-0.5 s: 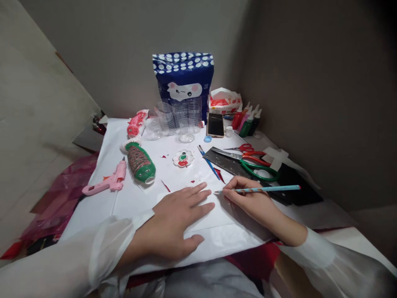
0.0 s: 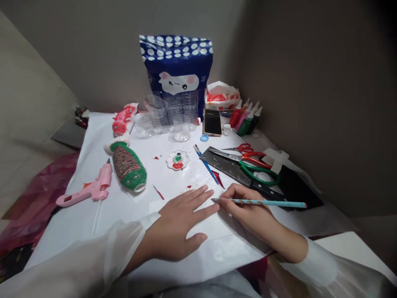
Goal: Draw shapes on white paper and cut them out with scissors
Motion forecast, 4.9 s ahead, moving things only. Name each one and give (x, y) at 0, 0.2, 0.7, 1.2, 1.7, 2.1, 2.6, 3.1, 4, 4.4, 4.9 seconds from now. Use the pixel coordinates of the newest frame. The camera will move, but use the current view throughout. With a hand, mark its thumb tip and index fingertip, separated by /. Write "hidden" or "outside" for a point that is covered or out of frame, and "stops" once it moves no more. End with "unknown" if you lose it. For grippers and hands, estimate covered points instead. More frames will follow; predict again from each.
light blue pencil: (259, 202) (258, 202) (262, 208) (270, 211) (272, 212) (283, 220) (286, 205) (262, 206) (263, 212) (260, 209) (264, 212)
left hand: (201, 236)/(218, 206) (203, 236)/(218, 208) (204, 229)/(219, 208) (205, 228)/(220, 209) (203, 230)/(217, 207) (204, 230)/(217, 206) (203, 224)/(214, 199) (195, 213)/(209, 207) (197, 216)/(216, 208) stops
right hand: (222, 198)/(226, 205) (221, 197)/(225, 204) (221, 199)/(225, 207) (228, 203)/(232, 211) (231, 203)/(235, 210) (237, 209)/(242, 217) (238, 194)/(242, 202) (223, 200)/(226, 205) (223, 203)/(226, 208) (221, 201)/(222, 207) (224, 201)/(226, 207)

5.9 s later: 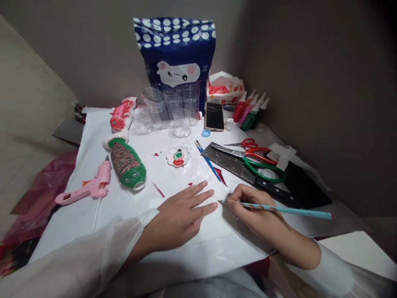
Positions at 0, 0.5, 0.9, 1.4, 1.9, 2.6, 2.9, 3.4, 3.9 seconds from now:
light blue pencil: (274, 209) (265, 205) (264, 207) (264, 205) (263, 208) (262, 205) (262, 202) stops
right hand: (230, 201)/(235, 207) (225, 197)/(228, 205) (223, 199)/(226, 206) stops

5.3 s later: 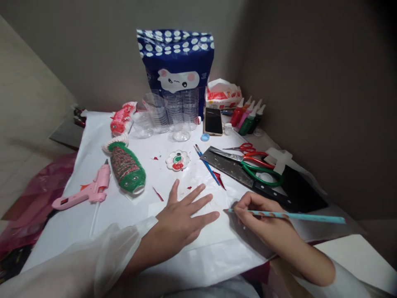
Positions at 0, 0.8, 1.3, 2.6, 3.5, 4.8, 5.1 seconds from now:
light blue pencil: (283, 215) (271, 216) (273, 218) (282, 221) (295, 215) (263, 213) (264, 215)
right hand: (236, 207)/(243, 215) (229, 205)/(232, 214) (230, 207)/(233, 215) (237, 214)/(241, 220) (240, 202)/(245, 211) (224, 206)/(228, 213) (224, 207)/(230, 216)

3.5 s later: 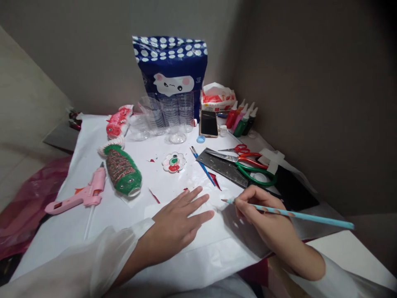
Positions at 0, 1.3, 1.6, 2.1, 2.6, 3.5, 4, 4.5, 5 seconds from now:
light blue pencil: (286, 213) (257, 212) (258, 214) (261, 208) (260, 210) (267, 214) (261, 216) (267, 216) (265, 257)
right hand: (234, 201)/(240, 210) (219, 206)/(223, 213) (220, 207)/(225, 215) (223, 206)/(227, 213) (223, 209)/(227, 214) (226, 210)/(231, 218) (222, 210)/(225, 216) (227, 212)/(229, 217) (240, 235)/(227, 228)

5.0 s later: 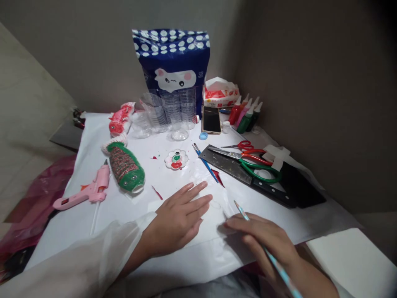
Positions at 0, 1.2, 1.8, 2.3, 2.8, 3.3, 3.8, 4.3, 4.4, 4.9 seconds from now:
light blue pencil: (269, 254) (266, 244) (257, 241) (258, 251) (264, 239) (266, 235) (274, 250) (272, 240) (274, 246) (261, 268)
left hand: (200, 217)/(212, 207) (181, 254)/(201, 238) (178, 240)/(195, 231) (186, 227)/(198, 212) (185, 230)/(196, 205) (183, 232)/(203, 210) (184, 232)/(202, 211) (186, 235)/(201, 211) stops
right hand: (243, 232)/(229, 225) (213, 225)/(219, 234) (211, 233)/(212, 239) (210, 237)/(208, 244) (214, 226)/(220, 237) (215, 222)/(222, 231) (218, 224)/(224, 235) (220, 224)/(227, 233) (220, 226)/(227, 235) (212, 243)/(217, 254)

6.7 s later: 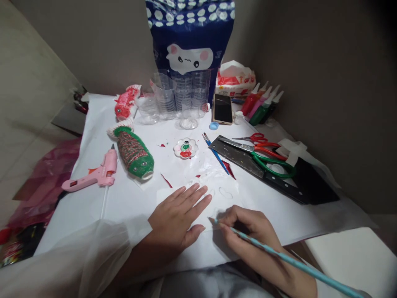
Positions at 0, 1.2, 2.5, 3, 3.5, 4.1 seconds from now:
light blue pencil: (283, 257) (278, 251) (273, 234) (272, 234) (274, 235) (276, 238)

